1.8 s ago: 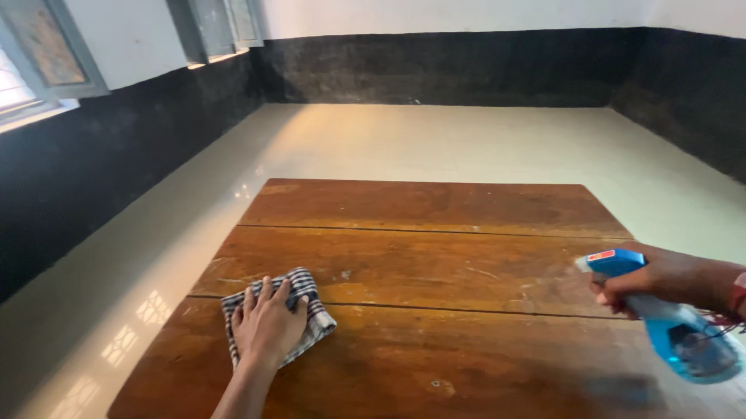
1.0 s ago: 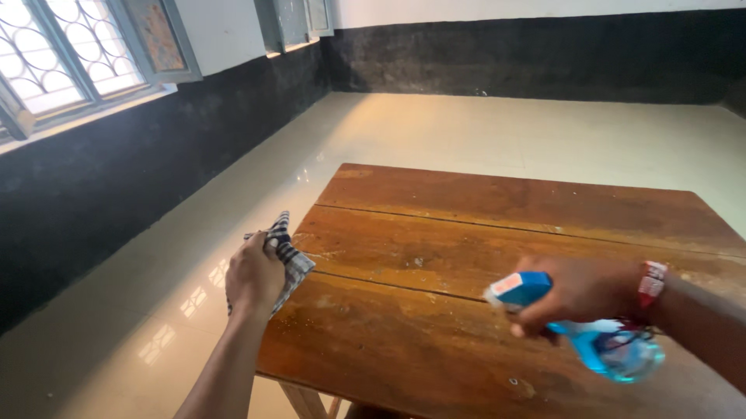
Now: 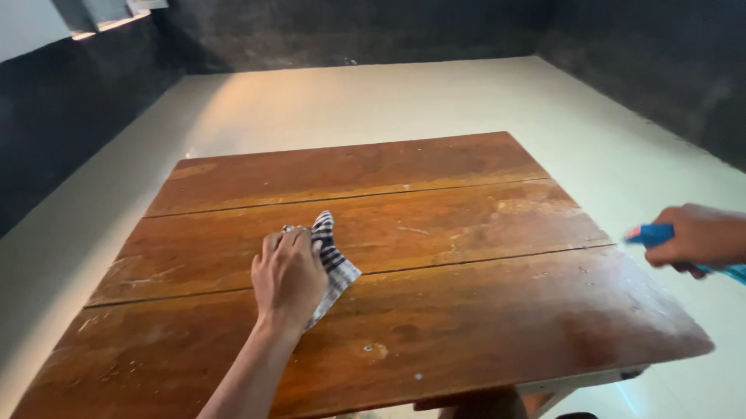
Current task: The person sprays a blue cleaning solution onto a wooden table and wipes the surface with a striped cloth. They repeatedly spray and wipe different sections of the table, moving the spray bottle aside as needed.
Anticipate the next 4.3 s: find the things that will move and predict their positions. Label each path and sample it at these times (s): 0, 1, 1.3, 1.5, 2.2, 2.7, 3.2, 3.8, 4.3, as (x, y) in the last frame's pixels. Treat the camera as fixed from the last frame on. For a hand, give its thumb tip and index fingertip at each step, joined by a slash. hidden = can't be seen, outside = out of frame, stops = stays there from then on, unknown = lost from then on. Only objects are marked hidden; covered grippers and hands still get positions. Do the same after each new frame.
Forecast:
blue spray bottle: (705, 265) (383, 207) (263, 215) (175, 217) (54, 229) (17, 221) (94, 257) (108, 275) (103, 282)
striped cloth: (326, 268) (271, 280) (271, 280) (296, 285) (187, 289) (156, 368) (358, 244) (421, 275) (426, 306)
left hand: (313, 248)/(308, 237) (403, 255)/(364, 179) (288, 225)/(272, 197) (202, 215)/(184, 201) (81, 225)/(61, 219) (51, 217)/(30, 204) (121, 252)/(104, 248) (141, 274)/(125, 269) (137, 283)/(57, 267)
right hand: (648, 259)/(666, 261) (348, 137)/(359, 157) (269, 171)/(273, 150) (250, 262)/(267, 244) (151, 319)/(124, 299) outside (324, 248)/(332, 222) (394, 276)/(384, 242) (393, 334)/(378, 298)

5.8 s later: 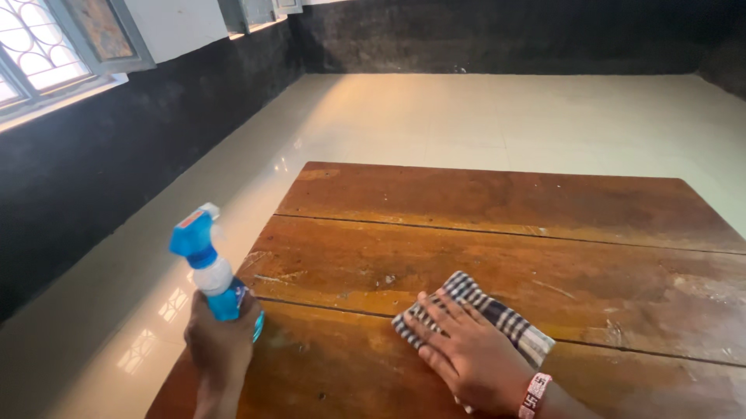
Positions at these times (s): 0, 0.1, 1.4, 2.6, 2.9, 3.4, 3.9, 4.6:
blue spray bottle: (217, 285) (197, 293) (151, 258) (151, 258) (151, 258) (151, 258) (151, 258) hidden
striped cloth: (472, 332) (481, 316) (479, 215) (299, 216) (431, 179) (404, 278) (373, 201) (404, 220)
left hand: (251, 294)/(223, 288) (238, 299)/(202, 295) (351, 203)/(349, 226) (289, 197)/(295, 222) (308, 203)/(306, 231) (316, 208)/(317, 212) (306, 206)/(308, 213) (308, 207)/(312, 217)
right hand: (428, 351)/(412, 311) (447, 324)/(429, 295) (445, 207)/(449, 191) (274, 229)/(261, 218) (399, 175)/(398, 165) (385, 310)/(361, 291) (342, 222)/(349, 216) (389, 238)/(373, 226)

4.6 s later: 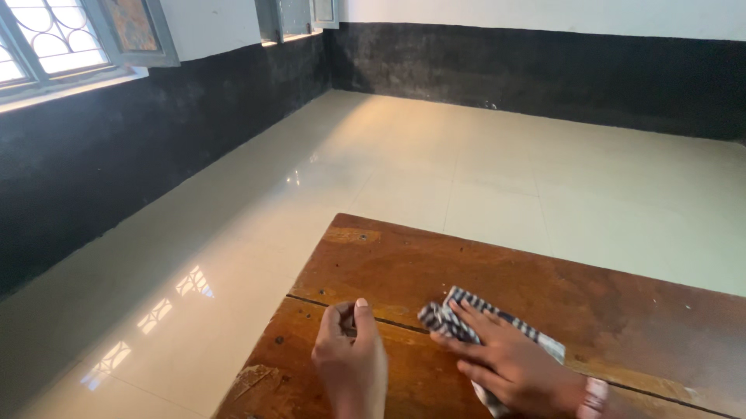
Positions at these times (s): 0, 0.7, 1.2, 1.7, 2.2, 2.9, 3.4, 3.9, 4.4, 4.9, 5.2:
striped cloth: (487, 340) (344, 288) (398, 240) (501, 301) (670, 332) (435, 303) (744, 341) outside outside outside outside
left hand: (356, 308)/(359, 319) (334, 286)/(336, 291) (337, 288)/(340, 297) (351, 296)/(351, 304) (376, 300)/(372, 310) (379, 305)/(371, 314) (395, 304)/(388, 317) (571, 372)/(558, 373) (583, 371)/(571, 375) stops
right hand: (464, 366)/(438, 336) (341, 326)/(327, 306) (388, 239)/(383, 218) (485, 314)/(472, 279) (674, 359)/(672, 371) (426, 331)/(408, 300) (703, 336)/(701, 321) outside/(657, 417) outside outside outside

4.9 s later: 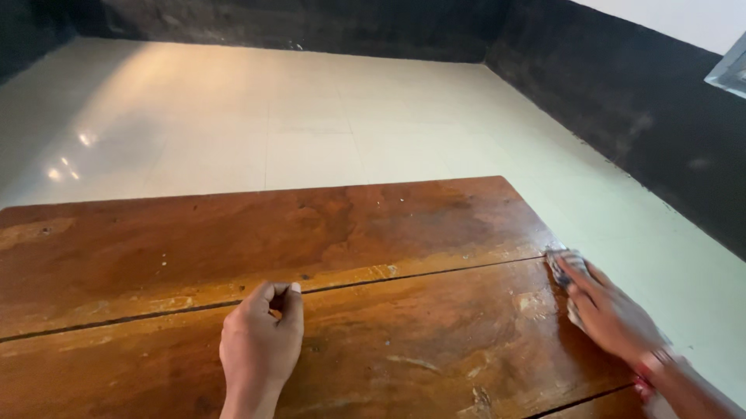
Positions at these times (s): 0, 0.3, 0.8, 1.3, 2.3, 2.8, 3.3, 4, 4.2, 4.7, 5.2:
striped cloth: (589, 291) (473, 285) (507, 228) (314, 259) (433, 259) (477, 298) (333, 238) (529, 265) (490, 322) (622, 374) outside
left hand: (294, 291)/(291, 298) (291, 289)/(288, 295) (290, 285)/(284, 291) (264, 283)/(265, 294) (268, 287)/(247, 273) (227, 296)/(232, 296) (225, 281)/(227, 282) (259, 286)/(262, 288) (278, 299)/(277, 299) (317, 350)/(306, 327) (332, 387)/(308, 339)
right hand: (577, 292)/(569, 268) (443, 297)/(428, 278) (490, 243)/(488, 236) (298, 276)/(276, 247) (418, 279)/(401, 249) (473, 308)/(464, 271) (307, 268)/(309, 263) (504, 266)/(498, 244) (464, 335)/(448, 303) (604, 392)/(582, 346) outside

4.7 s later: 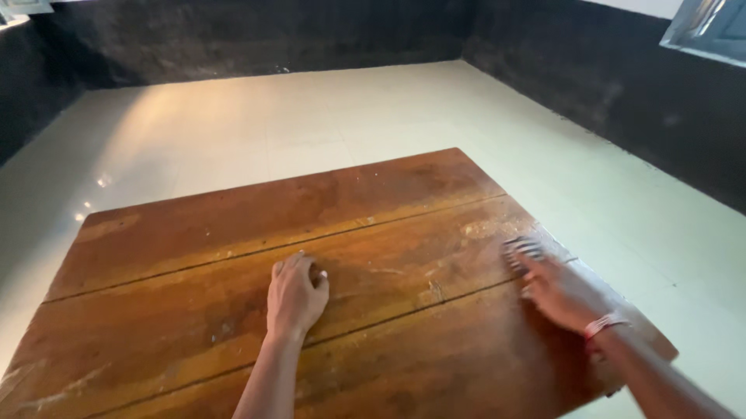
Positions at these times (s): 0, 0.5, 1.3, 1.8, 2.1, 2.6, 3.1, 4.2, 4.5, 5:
striped cloth: (542, 270) (443, 366) (594, 308) (412, 282) (383, 324) (362, 300) (377, 263) (393, 211) (324, 199) (375, 183)
left hand: (319, 275)/(310, 263) (331, 294)/(312, 270) (331, 293)/(312, 269) (324, 285)/(309, 270) (359, 295)/(337, 297) (395, 275)/(364, 247) (422, 239)/(388, 210) (424, 221)/(414, 201) (362, 197)/(344, 179) (406, 188)/(395, 174)
right hand: (530, 284)/(515, 257) (436, 386)/(409, 345) (581, 335)/(579, 319) (379, 295)/(376, 271) (421, 239)/(417, 238) (488, 225)/(488, 222) (481, 225)/(478, 221) (483, 224)/(484, 227) (485, 218)/(484, 223) (476, 223)/(478, 224)

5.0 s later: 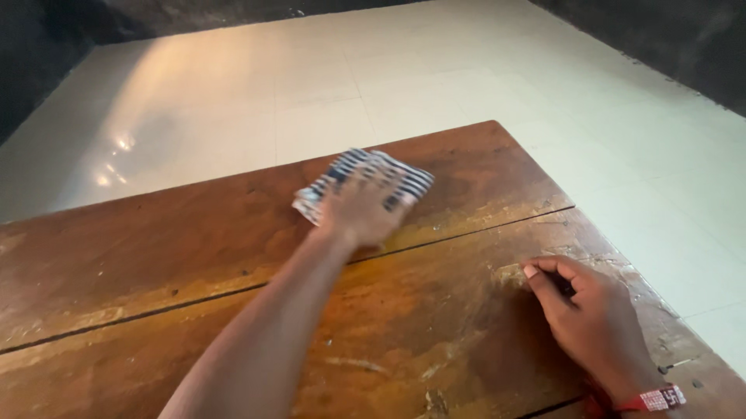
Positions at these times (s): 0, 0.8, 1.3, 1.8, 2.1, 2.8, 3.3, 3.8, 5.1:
striped cloth: (364, 190) (446, 192) (504, 213) (337, 167) (453, 138) (535, 228) (239, 214) (452, 271) (251, 250)
left hand: (412, 201)/(399, 172) (488, 211)/(484, 179) (536, 242)/(542, 208) (393, 163)/(367, 138) (504, 139)/(487, 116) (572, 293)/(591, 255) (291, 209)/(280, 181) (490, 312)/(489, 270) (89, 269)/(120, 268)
right hand: (527, 271)/(530, 267) (544, 280)/(548, 272) (567, 278)/(556, 286) (544, 285)/(536, 290) (553, 293)/(542, 302) (626, 273)/(600, 272) (590, 270)/(569, 276) (582, 267)/(563, 270) (202, 279)/(229, 235)

